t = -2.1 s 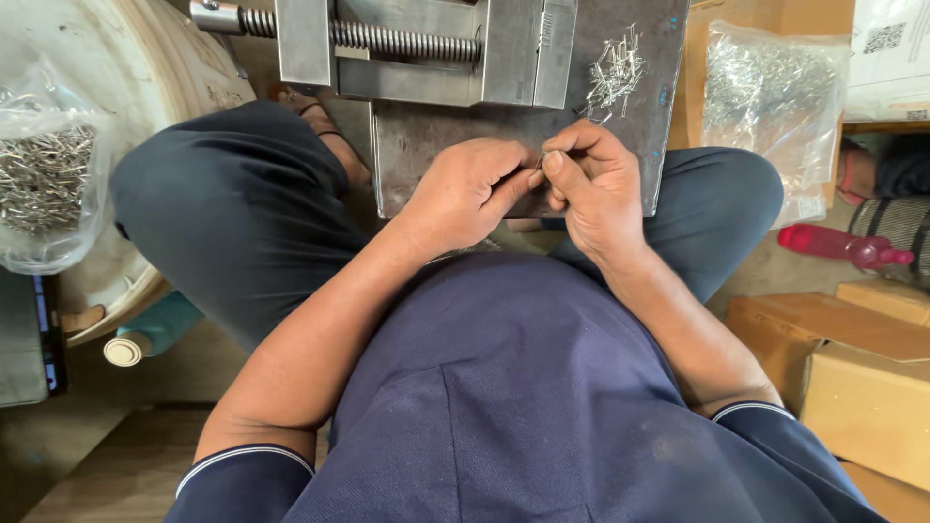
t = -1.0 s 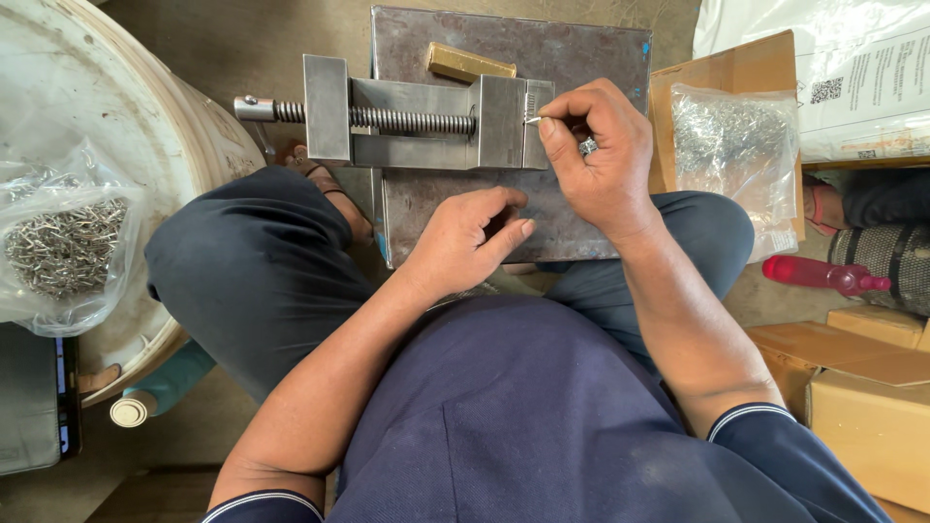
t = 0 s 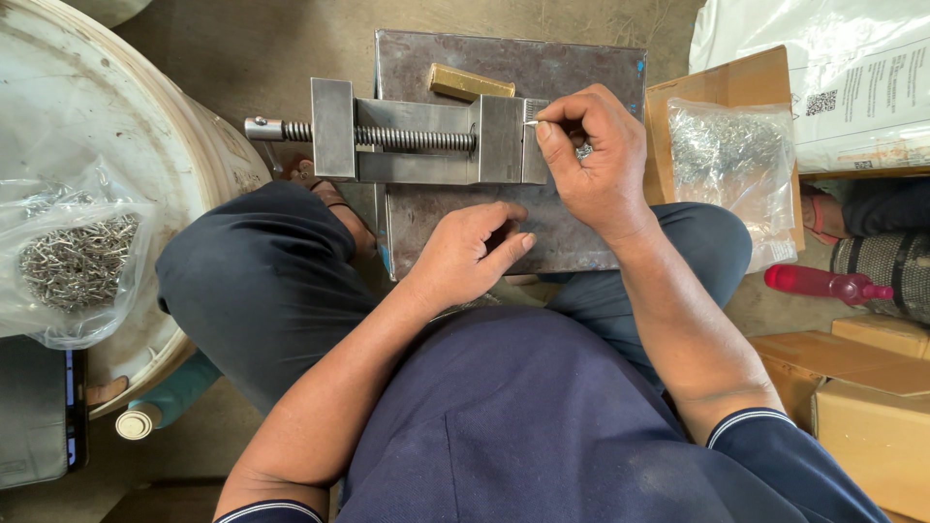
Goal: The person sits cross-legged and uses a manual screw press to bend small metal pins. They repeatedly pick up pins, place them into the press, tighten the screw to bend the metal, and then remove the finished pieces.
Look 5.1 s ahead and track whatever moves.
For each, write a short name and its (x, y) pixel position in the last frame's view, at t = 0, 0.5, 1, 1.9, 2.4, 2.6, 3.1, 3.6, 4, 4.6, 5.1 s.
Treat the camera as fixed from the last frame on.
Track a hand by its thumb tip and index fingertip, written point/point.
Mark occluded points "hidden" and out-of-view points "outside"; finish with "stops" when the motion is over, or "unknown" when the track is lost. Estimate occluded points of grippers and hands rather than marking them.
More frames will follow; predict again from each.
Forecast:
small metal pin: hidden hidden hidden (536, 225) (545, 124) (540, 126) (534, 128) hidden hidden hidden hidden
right hand: (540, 122)/(547, 121) (601, 157)/(604, 149) (603, 182)/(610, 176) (551, 223)/(555, 219) (558, 125)/(565, 120) (553, 126)/(559, 121) (549, 126)/(552, 117) (604, 181)/(606, 173) (586, 192)/(591, 183) (582, 190)/(582, 184) (579, 198)/(584, 190)

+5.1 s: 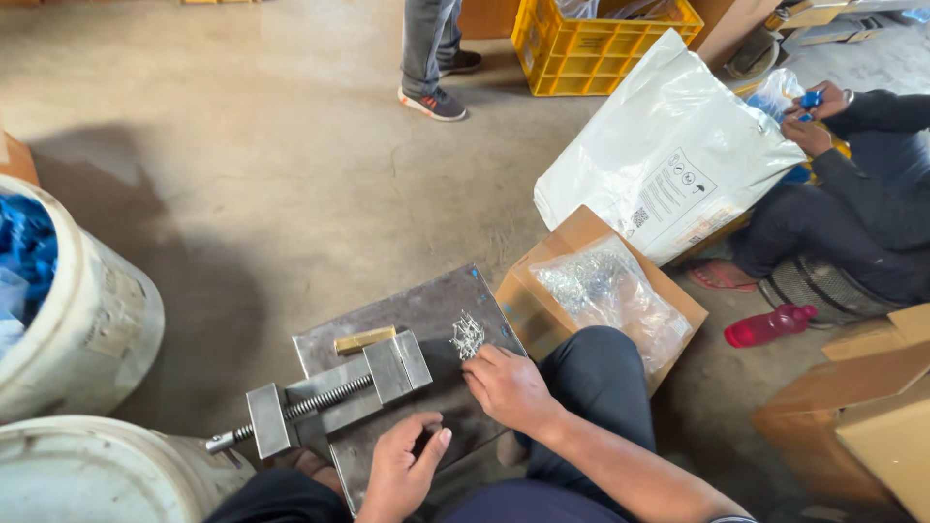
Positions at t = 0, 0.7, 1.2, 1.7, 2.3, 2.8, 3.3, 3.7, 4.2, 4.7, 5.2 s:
small metal pin: hidden hidden (442, 418) (411, 353) (403, 346) (402, 345) hidden hidden hidden hidden hidden
small metal pin: hidden hidden hidden hidden hidden hidden hidden hidden (467, 370) (467, 370) (465, 405)
left hand: (445, 434)/(436, 419) (420, 422)/(415, 404) (441, 434)/(436, 437) (449, 426)/(443, 411) (454, 425)/(447, 408) (454, 424)/(447, 407) stops
right hand: (465, 378)/(465, 371) (429, 397)/(428, 402) (445, 425)/(442, 418) (420, 350)/(421, 344) (409, 342)/(407, 337) (407, 342)/(403, 337) (468, 332)/(462, 326) (465, 362)/(460, 355) (483, 363)/(478, 356) (472, 375)/(469, 371) (469, 399)/(470, 403)

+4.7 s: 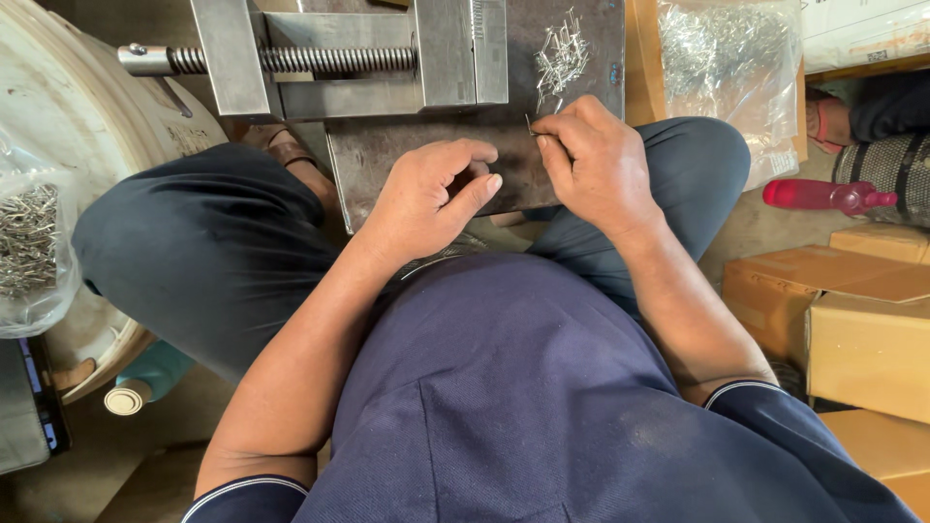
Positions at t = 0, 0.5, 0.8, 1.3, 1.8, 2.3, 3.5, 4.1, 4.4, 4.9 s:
small metal pin: (529, 125) (510, 169) (498, 169) (491, 45) hidden hidden hidden hidden hidden hidden
small metal pin: (558, 106) (558, 106) (558, 106) (558, 106) (558, 106) (558, 106) (500, 159) (496, 52) (484, 45) hidden
left hand: (494, 182)/(490, 156) (496, 181)/(492, 154) (490, 177)/(486, 182) (493, 182)/(490, 157) (491, 180)/(488, 153) (490, 177)/(484, 154) (497, 175)/(496, 168) (502, 186)/(499, 152) stops
right hand: (541, 135)/(539, 127) (522, 164)/(519, 169) (508, 175)/(510, 165) (499, 45)/(506, 36) (560, 49)/(557, 29) (574, 102)/(575, 91) (506, 160)/(516, 152) (512, 53)/(519, 47) (500, 43)/(503, 38) (584, 71)/(588, 57)

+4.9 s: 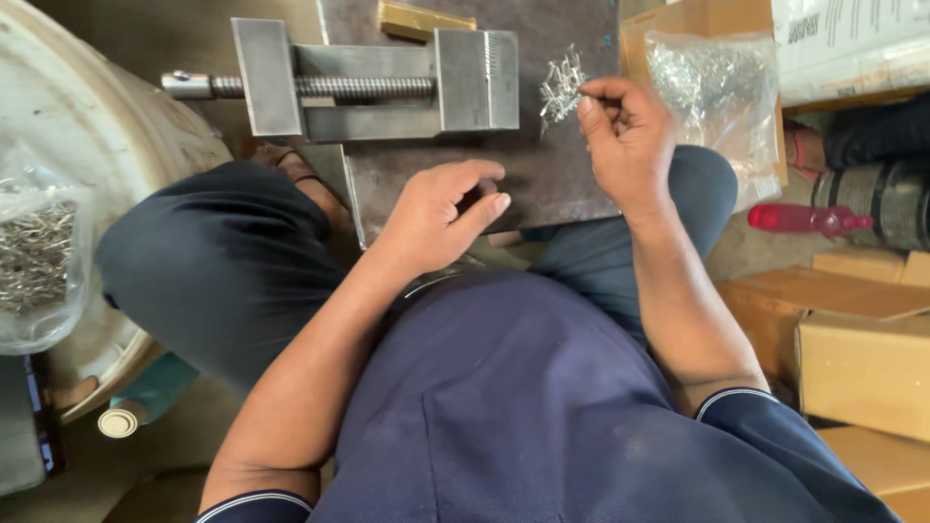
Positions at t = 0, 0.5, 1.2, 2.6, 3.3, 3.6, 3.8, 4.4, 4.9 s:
small metal pin: hidden (546, 129) hidden (493, 87) (493, 87) (493, 100) (483, 109) hidden hidden
left hand: (501, 203)/(497, 177) (501, 205)/(496, 180) (474, 208)/(475, 191) (502, 212)/(499, 185) (504, 212)/(499, 185) (504, 210)/(499, 183) (503, 209)/(499, 183) (494, 199)/(489, 179) (495, 203)/(489, 182)
right hand: (578, 103)/(582, 91) (547, 139)/(555, 121) (504, 192)/(511, 183) (504, 85)/(510, 80) (502, 85)/(510, 81) (500, 99)/(506, 94) (498, 108)/(499, 97) (569, 146)/(572, 136) (548, 140)/(551, 128)

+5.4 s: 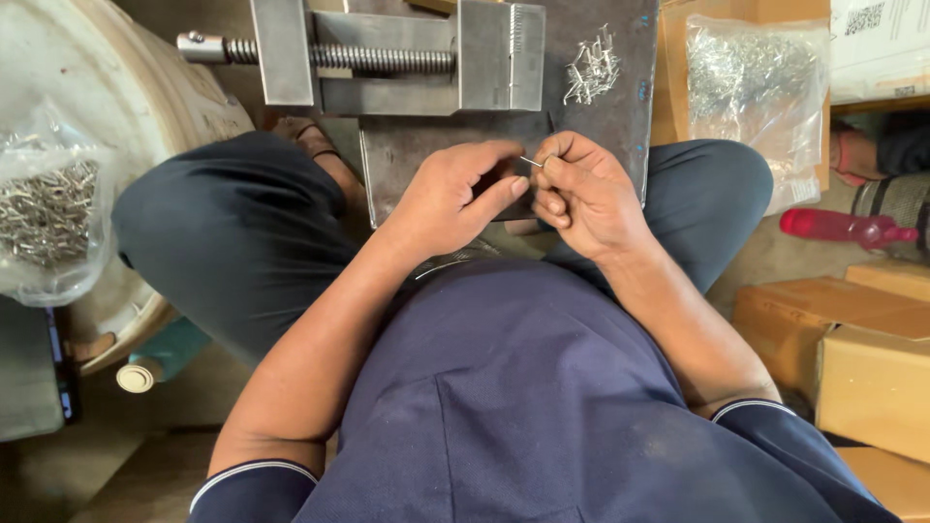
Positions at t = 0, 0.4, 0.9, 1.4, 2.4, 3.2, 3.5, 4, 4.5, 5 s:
small metal pin: (530, 161) (521, 167) (520, 77) (514, 81) hidden hidden hidden hidden hidden hidden
small metal pin: hidden hidden hidden hidden (538, 175) (523, 74) (515, 76) hidden hidden hidden
left hand: (519, 185)/(519, 157) (511, 174)/(505, 185) (519, 190)/(514, 170) (520, 188)/(516, 167) (517, 186)/(518, 155) stops
right hand: (553, 163)/(549, 165) (528, 169)/(535, 158) (534, 71)/(539, 66) (545, 81)/(541, 67) (553, 167)/(550, 170) (536, 72)/(543, 64) (539, 77)/(540, 67) (591, 102)/(594, 82) (613, 121)/(611, 105) (574, 119)/(580, 108)

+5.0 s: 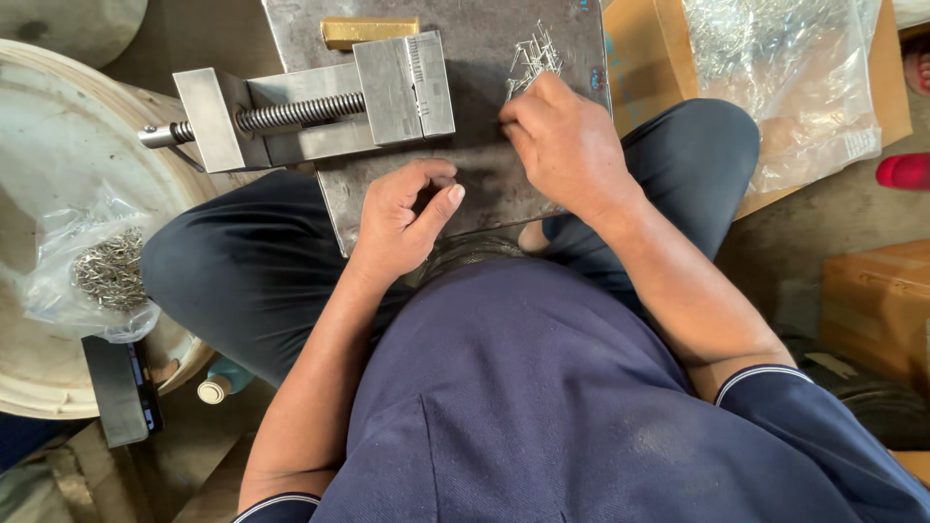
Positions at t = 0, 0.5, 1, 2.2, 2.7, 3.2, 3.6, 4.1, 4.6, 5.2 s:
small metal pin: hidden hidden (464, 178) (420, 105) (417, 106) hidden hidden hidden hidden hidden
small metal pin: hidden hidden hidden hidden hidden (495, 151) (499, 151) (479, 167) (457, 184) (439, 135)
right hand: (504, 126)/(507, 115) (526, 117)/(526, 107) (488, 164)/(485, 163) (426, 100)/(433, 94) (427, 103)/(426, 94) (508, 153)/(506, 143) (502, 156)/(505, 146) (492, 150)/(504, 155) (481, 167)/(481, 179) (450, 138)/(453, 129)

